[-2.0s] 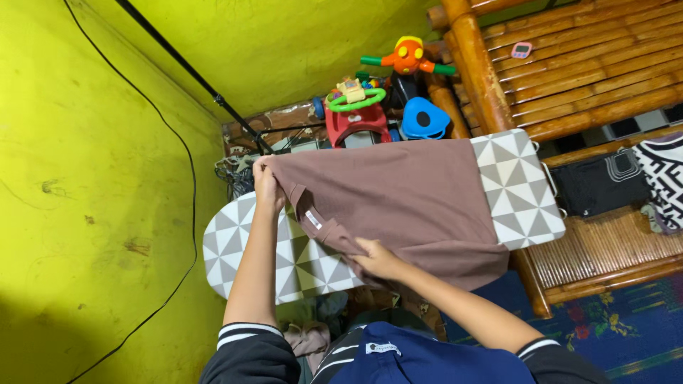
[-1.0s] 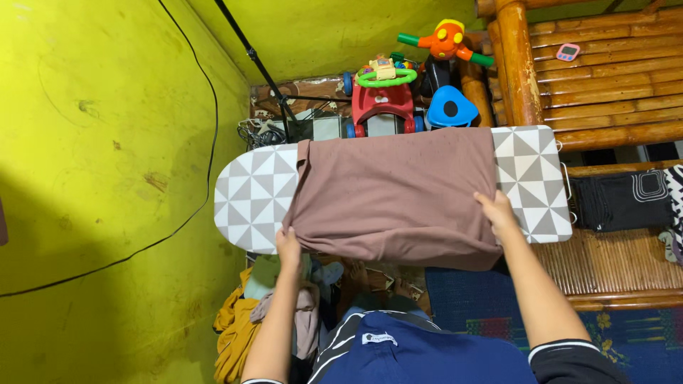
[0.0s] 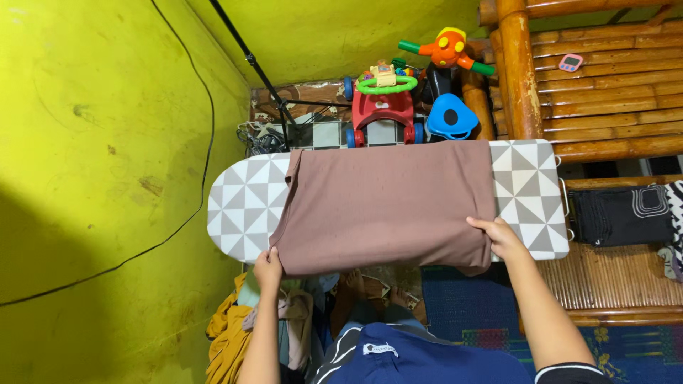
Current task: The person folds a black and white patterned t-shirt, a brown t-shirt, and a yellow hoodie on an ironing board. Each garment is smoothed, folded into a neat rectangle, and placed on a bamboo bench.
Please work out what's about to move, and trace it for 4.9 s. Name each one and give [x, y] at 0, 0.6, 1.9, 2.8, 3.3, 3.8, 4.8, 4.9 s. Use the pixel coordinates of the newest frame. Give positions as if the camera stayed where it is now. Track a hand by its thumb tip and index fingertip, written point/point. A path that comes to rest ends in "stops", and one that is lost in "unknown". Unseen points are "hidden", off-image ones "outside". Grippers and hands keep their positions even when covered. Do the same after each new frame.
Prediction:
brown long-sleeved t-shirt: [390, 208] [392, 203] [378, 199] [357, 202] [354, 199] [351, 196] [361, 198] [363, 196]
left hand: [274, 247]/[273, 251] [301, 168]/[281, 164] [279, 229]/[266, 228] [348, 241]/[346, 228] [395, 243]/[395, 221] [427, 259]/[424, 254] [365, 194]/[364, 174] [352, 190]/[349, 169]
right hand: [470, 218]/[475, 216] [466, 154]/[469, 155] [480, 206]/[485, 204] [433, 228]/[440, 213] [448, 229]/[454, 225] [451, 228]/[451, 226] [452, 169]/[461, 173] [461, 167]/[467, 164]

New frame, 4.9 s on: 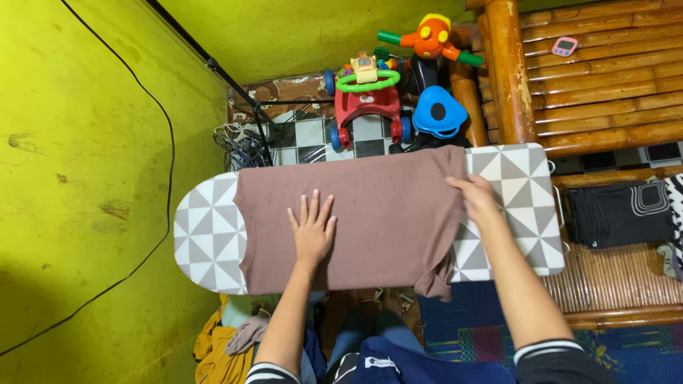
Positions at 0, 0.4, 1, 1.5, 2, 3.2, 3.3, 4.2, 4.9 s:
brown long-sleeved t-shirt: [348, 222] [355, 219] [357, 222] [364, 224] [366, 232] [367, 219] [367, 219] [365, 227] [367, 227]
left hand: [334, 219]/[330, 197] [309, 215]/[302, 194] [298, 256]/[290, 235] [253, 290]/[230, 293] [279, 312]/[286, 306] [250, 267]/[264, 258] [259, 257]/[269, 250] [252, 284]/[264, 270] [255, 269]/[253, 277]
right hand: [450, 182]/[457, 176] [466, 160]/[476, 155] [468, 234]/[480, 232] [495, 257]/[501, 259] [448, 283]/[450, 271] [485, 227]/[489, 218] [484, 222]/[484, 220] [442, 258]/[433, 249] [448, 241]/[443, 237]

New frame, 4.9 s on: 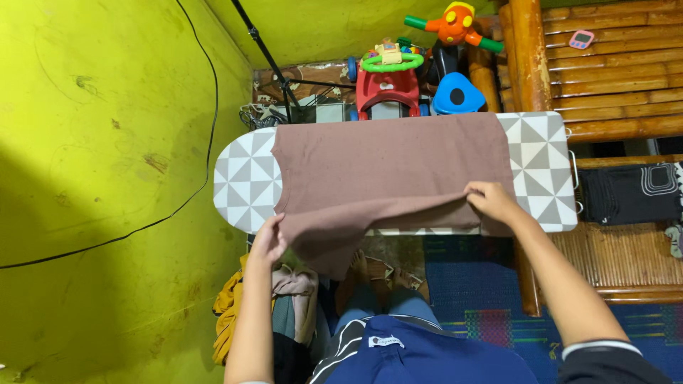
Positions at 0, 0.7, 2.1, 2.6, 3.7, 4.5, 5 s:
brown long-sleeved t-shirt: [393, 179] [404, 181] [392, 177] [394, 177] [396, 165] [397, 171] [401, 171]
left hand: [281, 212]/[278, 220] [299, 222]/[302, 214] [308, 215]/[299, 196] [304, 213]/[293, 196] [313, 200]/[315, 194] [391, 156]/[389, 152] [377, 171]/[373, 152]
right hand: [470, 196]/[465, 194] [358, 258]/[363, 249] [470, 194]/[486, 170] [409, 231]/[416, 222] [488, 192]/[518, 178] [487, 180]/[494, 174] [456, 181]/[461, 169]

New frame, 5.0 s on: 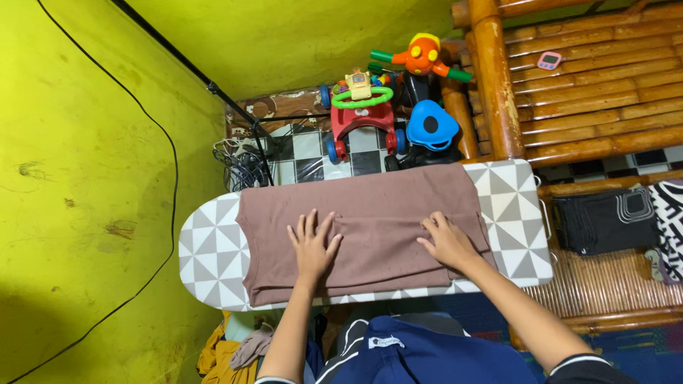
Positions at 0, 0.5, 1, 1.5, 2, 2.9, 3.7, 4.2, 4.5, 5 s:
brown long-sleeved t-shirt: [363, 235] [377, 235] [373, 233] [373, 228] [369, 219] [371, 235] [361, 241] [361, 232] [359, 232] [363, 236]
left hand: [339, 237]/[333, 217] [269, 181]/[261, 185] [276, 179]/[271, 172] [267, 161]/[267, 150] [241, 172]/[234, 158] [259, 227]/[263, 214] [267, 236]/[265, 226] [263, 241]/[265, 238] [267, 237]/[267, 236] [264, 230]/[266, 230]
right hand: [419, 241]/[424, 226] [437, 166]/[447, 171] [410, 165]/[417, 176] [403, 171]/[406, 172] [423, 140]/[419, 129] [430, 195]/[432, 188] [349, 196]/[341, 187] [342, 195]/[332, 198] [364, 194]/[355, 180] [435, 214]/[429, 202]

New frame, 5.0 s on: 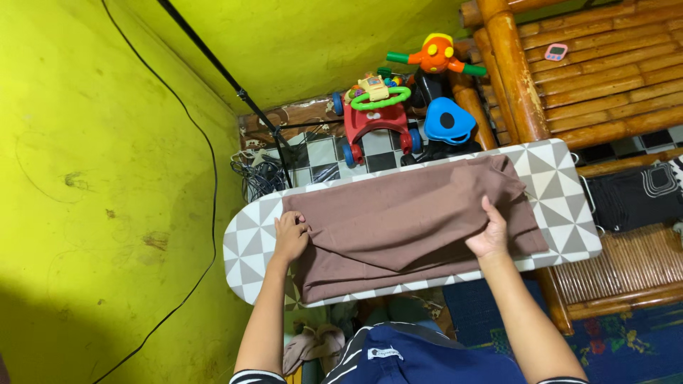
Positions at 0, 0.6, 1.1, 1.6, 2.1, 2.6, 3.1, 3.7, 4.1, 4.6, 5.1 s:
brown long-sleeved t-shirt: [411, 229] [402, 234] [404, 233] [402, 228] [399, 229] [395, 231] [395, 231] [384, 241] [365, 245] [362, 252] [367, 235]
left hand: [305, 235]/[307, 235] [400, 239]/[399, 219] [432, 220]/[423, 201] [433, 217]/[424, 195] [467, 223]/[464, 198] [465, 228]/[467, 207] [483, 225]/[464, 203] [353, 233]/[380, 216] [322, 257]/[332, 249] [330, 263]/[308, 243] [371, 243]/[354, 225]
right hand: [486, 198]/[475, 189] [487, 215]/[498, 206] [499, 171]/[490, 157] [499, 161]/[503, 155] [504, 193]/[509, 187] [504, 195]/[511, 198] [482, 214]/[498, 203] [389, 244]/[387, 208] [345, 276]/[339, 261] [398, 237]/[414, 216] [397, 232]/[391, 204]

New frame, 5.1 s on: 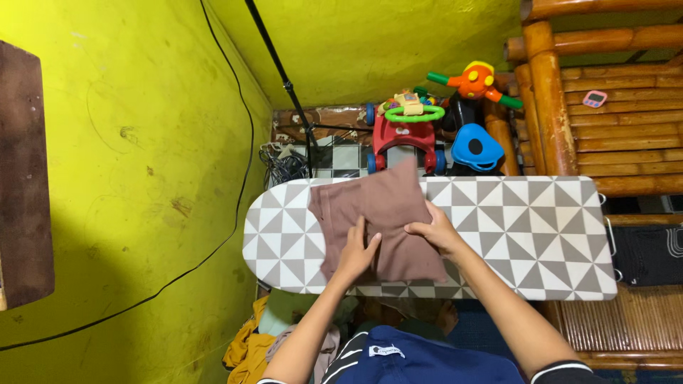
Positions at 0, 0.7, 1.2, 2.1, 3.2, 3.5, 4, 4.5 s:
brown long-sleeved t-shirt: [376, 226] [400, 237] [396, 238] [564, 320] outside outside outside outside
left hand: [378, 235]/[364, 215] [345, 230]/[366, 232] [373, 255]/[355, 236] [532, 307]/[512, 284] outside outside outside [663, 289]/[634, 272]
right hand: [407, 227]/[405, 199] [414, 291]/[388, 285] [434, 242]/[454, 238] [608, 321]/[602, 297] outside outside outside outside

